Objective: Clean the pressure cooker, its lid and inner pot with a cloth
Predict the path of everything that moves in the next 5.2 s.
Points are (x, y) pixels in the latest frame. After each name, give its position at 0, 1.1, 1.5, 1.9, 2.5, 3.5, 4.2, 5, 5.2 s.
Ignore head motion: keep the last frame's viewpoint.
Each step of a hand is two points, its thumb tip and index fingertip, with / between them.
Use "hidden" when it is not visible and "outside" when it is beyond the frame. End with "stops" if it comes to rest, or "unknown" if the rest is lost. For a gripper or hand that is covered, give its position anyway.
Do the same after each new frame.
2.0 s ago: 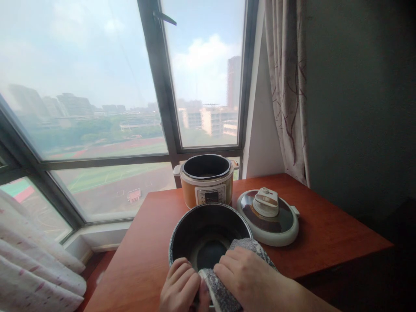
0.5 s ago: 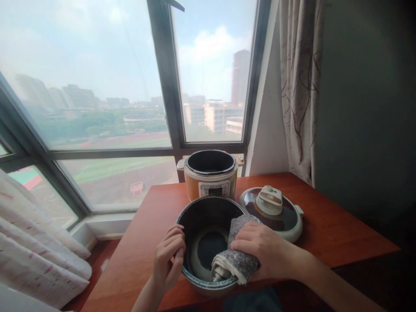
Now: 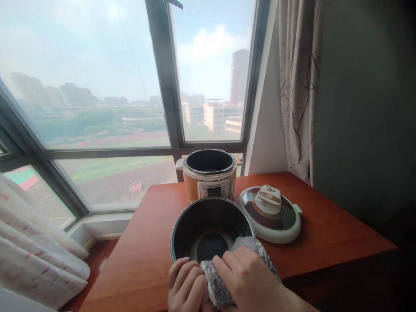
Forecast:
gold inner pot with black interior: (213, 241) (213, 242) (214, 243) (213, 242) (211, 249) (217, 244) (220, 240) (222, 244) (224, 244)
gray patterned cloth: (231, 271) (231, 271) (230, 275) (239, 252) (223, 283) (228, 249) (234, 275) (216, 211) (208, 226)
left hand: (199, 288)/(210, 290) (198, 277)/(203, 287) (189, 269)/(196, 270) (184, 250)/(190, 256) (181, 232)/(179, 239) (185, 229)/(179, 246) (189, 232)/(185, 251) (194, 233)/(189, 253) (192, 232)/(189, 253)
right hand: (215, 301)/(217, 269) (230, 310)/(218, 269) outside/(219, 267) (253, 279)/(238, 247) outside/(226, 282) (234, 248)/(228, 238) (220, 263)/(220, 250) (216, 191)/(198, 199) (210, 199)/(194, 210)

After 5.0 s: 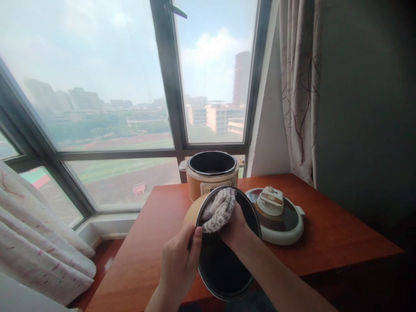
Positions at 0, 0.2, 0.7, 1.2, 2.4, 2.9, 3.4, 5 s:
gold inner pot with black interior: (224, 243) (226, 242) (223, 239) (225, 243) (225, 244) (228, 240) (225, 243) (224, 253)
gray patterned cloth: (219, 211) (211, 225) (222, 264) (217, 200) (226, 203) (219, 258) hidden hidden
left hand: (198, 231)/(193, 250) (196, 230)/(193, 250) (195, 228)/(185, 250) (197, 228)/(190, 243) (199, 231)/(196, 249) (201, 233)/(200, 250) (196, 236)/(188, 252) (190, 235)/(186, 251)
right hand: (219, 192)/(202, 199) (213, 199)/(198, 209) (239, 274)/(226, 261) (215, 221)/(216, 222) (228, 193)/(221, 195) (203, 236)/(198, 236) unknown

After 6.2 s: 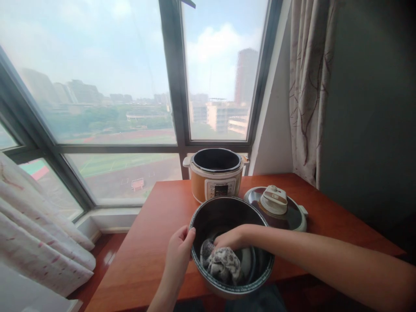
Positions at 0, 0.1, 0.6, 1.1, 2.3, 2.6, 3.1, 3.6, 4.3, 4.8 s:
gray patterned cloth: (222, 262) (216, 254) (220, 226) hidden (249, 240) (222, 201) (244, 218) (228, 259) (214, 244) (252, 252)
left hand: (197, 227)/(194, 240) (198, 227)/(196, 239) (200, 228)/(194, 242) (199, 226)/(194, 240) (199, 220)/(198, 223) (203, 220)/(205, 214) (204, 219)/(205, 212) (200, 219)/(201, 213) (193, 216)/(200, 213) (201, 219)/(199, 210)
right hand: (211, 262)/(212, 265) (207, 253)/(206, 258) (221, 232)/(218, 234) unknown

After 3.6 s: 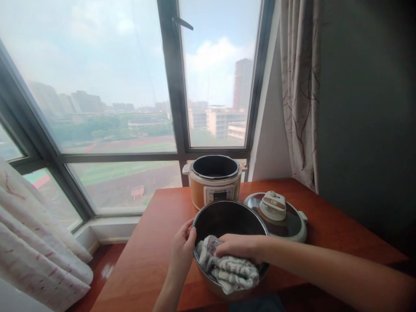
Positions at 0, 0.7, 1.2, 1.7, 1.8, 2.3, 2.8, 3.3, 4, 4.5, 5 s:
gray patterned cloth: (228, 267) (213, 252) (251, 259) (229, 214) (233, 218) (241, 265) (219, 219) (239, 208) (277, 265) (251, 264) (229, 265)
left hand: (199, 226)/(200, 220) (193, 224)/(199, 220) (200, 226)/(199, 218) (201, 226)/(200, 217) (201, 226)/(200, 217) (200, 225)/(197, 218) (200, 221)/(197, 214) (234, 228)/(239, 206) (275, 288)/(282, 280) (256, 289)/(258, 262) (226, 271)/(229, 268)
right hand: (217, 261)/(214, 262) (209, 244)/(199, 234) (263, 252)/(258, 252) (229, 216)/(229, 217) (239, 222)/(236, 220) (237, 264)/(236, 265) (222, 211)/(222, 208) (244, 217)/(235, 206) (263, 228)/(259, 223) (265, 225)/(258, 216) (269, 225)/(262, 216)

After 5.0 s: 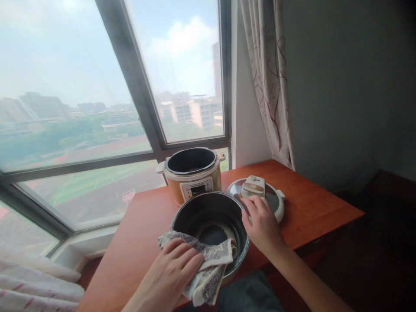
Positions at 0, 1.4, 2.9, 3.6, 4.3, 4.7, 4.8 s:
gold inner pot with black interior: (210, 236) (214, 235) hidden (223, 236) (226, 243) stops
gray patterned cloth: (205, 263) (206, 264) (225, 241) (193, 201) (185, 210) (191, 207) (193, 207)
left hand: (201, 271)/(204, 266) (197, 276)/(206, 267) (227, 278)/(240, 259) (200, 206)/(201, 193) (187, 209)/(193, 204) unknown
right hand: (244, 213)/(238, 206) (248, 230)/(237, 228) unknown

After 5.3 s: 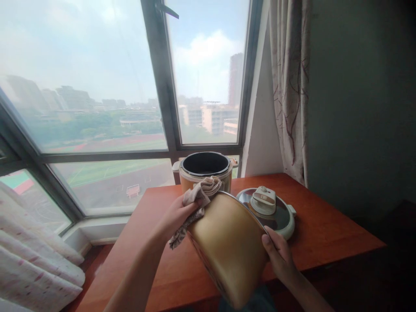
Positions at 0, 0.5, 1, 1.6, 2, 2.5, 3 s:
gold inner pot with black interior: (229, 246) (237, 246) (234, 244) (228, 236) (233, 239) (239, 236) (232, 232)
gray patterned cloth: (196, 203) (196, 213) (216, 205) (187, 220) (193, 213) (206, 218) (185, 229)
left hand: (206, 201)/(206, 199) (203, 210)/(204, 203) (221, 219)/(227, 202) (190, 218)/(190, 210) (198, 212)/(199, 204) (211, 221)/(213, 205) (194, 225)/(198, 221)
right hand: (261, 234)/(256, 239) (258, 213)/(249, 208) (234, 195)/(236, 208) (259, 206)/(261, 221) (221, 191)/(226, 199) (221, 188)/(226, 198) (244, 187)/(249, 200)

